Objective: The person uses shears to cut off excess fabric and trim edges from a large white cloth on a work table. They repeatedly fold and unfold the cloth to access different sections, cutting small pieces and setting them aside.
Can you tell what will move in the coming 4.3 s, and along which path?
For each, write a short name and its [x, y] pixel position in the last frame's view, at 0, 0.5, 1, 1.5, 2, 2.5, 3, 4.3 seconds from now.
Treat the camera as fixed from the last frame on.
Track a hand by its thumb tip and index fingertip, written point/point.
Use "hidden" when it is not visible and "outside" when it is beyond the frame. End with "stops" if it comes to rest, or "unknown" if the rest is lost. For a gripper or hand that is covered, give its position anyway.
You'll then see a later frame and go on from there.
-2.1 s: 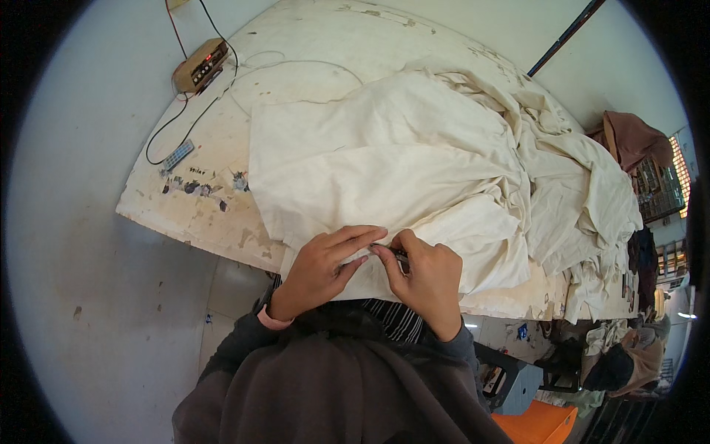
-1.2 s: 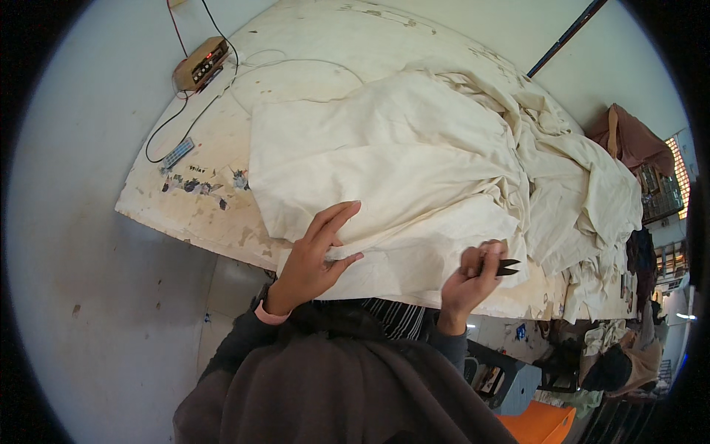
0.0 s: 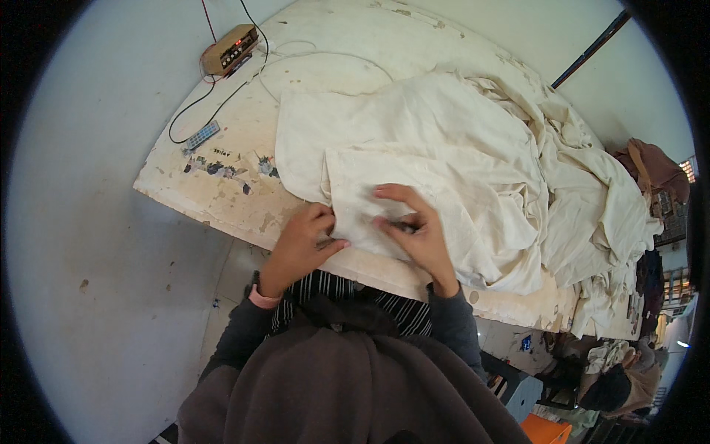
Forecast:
black thread snips: [405, 226] [421, 182] [429, 224] [442, 242] [446, 240] [416, 249] [401, 249] [430, 256]
left hand: [343, 235]/[334, 221] [361, 244]/[350, 218] [367, 245]/[358, 201] [371, 239]/[365, 191] [366, 233]/[357, 189] [372, 241]/[364, 193] [373, 242]/[361, 195] [371, 248]/[346, 188]
right hand: [376, 223]/[378, 190] [388, 177]/[393, 163] [399, 223]/[403, 203] [416, 242]/[425, 222] [420, 236]/[434, 226] [402, 247]/[415, 244] [396, 252]/[413, 246] [413, 260]/[409, 227]

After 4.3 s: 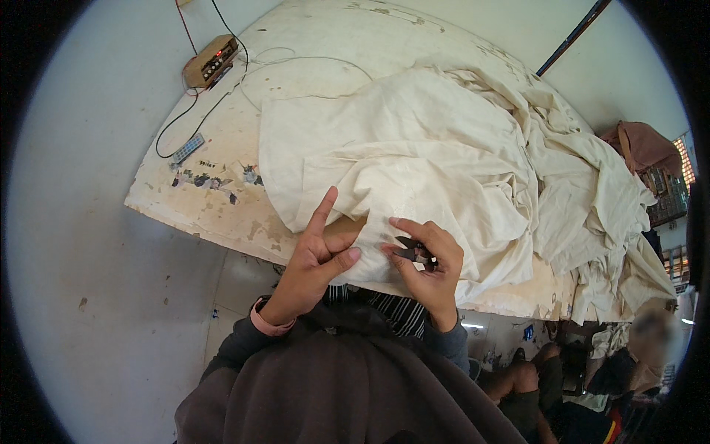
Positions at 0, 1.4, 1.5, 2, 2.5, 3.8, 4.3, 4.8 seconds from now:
black thread snips: [416, 253] [401, 255] [401, 255] [426, 259] [423, 317] [418, 261] [412, 261] [479, 275]
left hand: [356, 249]/[329, 191] [358, 262]/[341, 204] [358, 263]/[341, 204] [359, 252]/[330, 190] [350, 253]/[362, 212] [378, 256]/[379, 258] [378, 259]/[379, 263] [309, 217]/[319, 203]
right hand: [400, 258]/[392, 225] [391, 258]/[404, 247] [391, 257]/[404, 247] [392, 261]/[404, 244] [383, 285]/[406, 288] [400, 263]/[416, 253] [398, 262]/[411, 255] [457, 261]/[459, 263]

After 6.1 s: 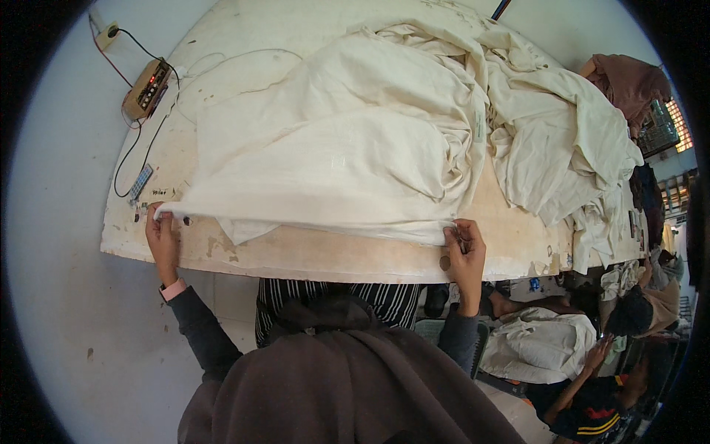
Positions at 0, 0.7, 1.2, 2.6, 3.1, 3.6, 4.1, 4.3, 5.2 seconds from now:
black thread snips: [460, 239] [454, 261] [421, 260] [416, 275] [429, 286] [396, 264] [372, 259] [401, 255] [388, 246]
cream white cloth garment: [349, 150] [344, 145] [349, 153] [332, 177] [331, 181] [338, 177] [333, 177] [324, 177] [328, 180]
left hand: [169, 206]/[168, 203] [156, 198]/[155, 197] [137, 207]/[140, 197] [365, 254]/[366, 242] [364, 251]/[358, 245] [347, 237]/[340, 238] [352, 244]/[343, 239] [334, 230]/[326, 226] [367, 250]/[362, 244]
right hand: [442, 234]/[450, 225] [443, 266]/[439, 258] [428, 268]/[417, 238] [387, 276]/[384, 255] [407, 288]/[397, 261] [382, 271]/[404, 253] [373, 264]/[389, 256] [393, 260]/[413, 249] [387, 252]/[403, 240]

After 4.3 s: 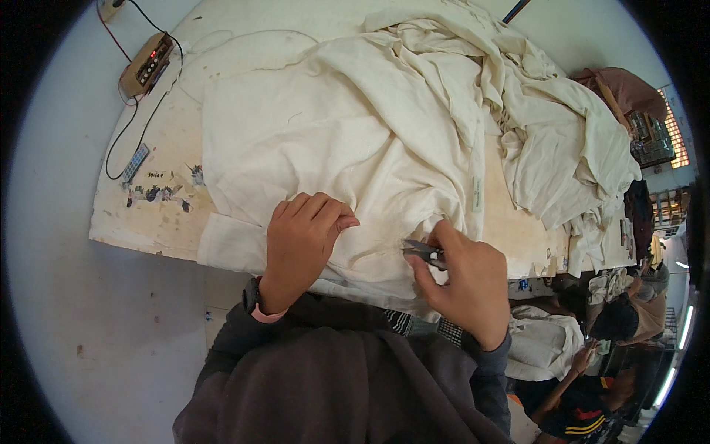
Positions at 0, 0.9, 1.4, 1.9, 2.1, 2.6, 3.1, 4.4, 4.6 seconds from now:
black thread snips: [426, 253] [411, 243] [429, 234] [448, 217] [443, 217] [452, 238] [417, 250] [454, 199] [486, 189]
left hand: [355, 223]/[347, 218] [388, 246]/[383, 239] [399, 259]/[380, 228] [389, 240]/[374, 199] [384, 243]/[382, 209] [377, 246]/[390, 232] [374, 235]/[364, 198] [326, 257]/[348, 240] [311, 258]/[336, 242]
right hand: [417, 258]/[438, 248] [409, 249]/[426, 238] [415, 242]/[414, 220] [414, 218]/[416, 211] [411, 214]/[414, 209] [421, 241]/[434, 239] [413, 248]/[429, 236] [431, 190]/[425, 192] [468, 178]/[456, 190]

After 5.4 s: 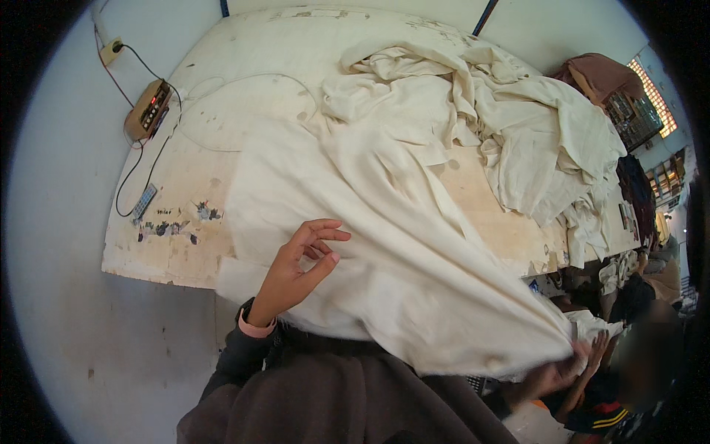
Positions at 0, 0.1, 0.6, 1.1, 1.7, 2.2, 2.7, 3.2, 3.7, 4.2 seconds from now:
black thread snips: hidden hidden hidden hidden [524, 136] [479, 119] [406, 102] [316, 67] [396, 96] [283, 124]
cream white cloth garment: [383, 261] [417, 292] [489, 401] hidden hidden hidden hidden hidden hidden hidden
cream white cloth garment: [540, 147] [540, 147] [540, 147] [540, 147] [550, 116] [450, 24] [383, 53] [336, 35] [314, 35] [335, 57]
left hand: [336, 258]/[338, 226] [343, 259]/[348, 228] [363, 202]/[373, 183] [329, 149]/[320, 121] [252, 136]/[237, 107] [251, 134]/[239, 105] [257, 133]/[242, 106] [257, 132]/[242, 103] [264, 130]/[247, 99] [306, 186]/[309, 169]
right hand: [554, 347]/[567, 340] [582, 382]/[592, 381] [588, 410]/[592, 403] [439, 159]/[453, 141] [518, 140]/[538, 126] outside [383, 121]/[392, 75] [297, 75]/[304, 50] [373, 98]/[380, 104] [246, 147]/[245, 161]

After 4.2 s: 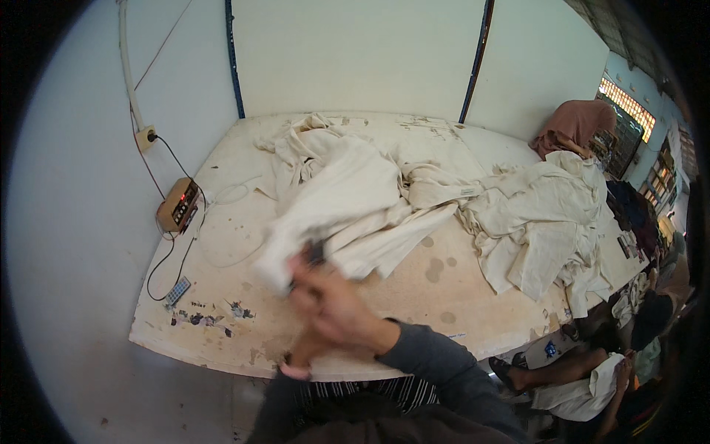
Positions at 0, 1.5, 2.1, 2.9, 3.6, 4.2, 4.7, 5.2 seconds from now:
black thread snips: [313, 254] [524, 250] [392, 307] [383, 355] [384, 345] [390, 347] [394, 345] [379, 369]
cream white cloth garment: [349, 211] [375, 280] [373, 277] [359, 285] [354, 289] stops
left hand: [325, 293]/[326, 278] [232, 299]/[230, 281] [369, 334]/[364, 326] [349, 350]/[353, 333] [344, 340]/[352, 342] [345, 340]/[355, 341] [354, 356]/[356, 345] [345, 367]/[347, 366]
right hand: [287, 271]/[285, 280] [515, 250]/[516, 247] [376, 310]/[379, 302] [379, 346]/[370, 339] [374, 348]/[384, 338] [373, 348]/[382, 344] [379, 343]/[388, 337] [372, 372]/[384, 360]

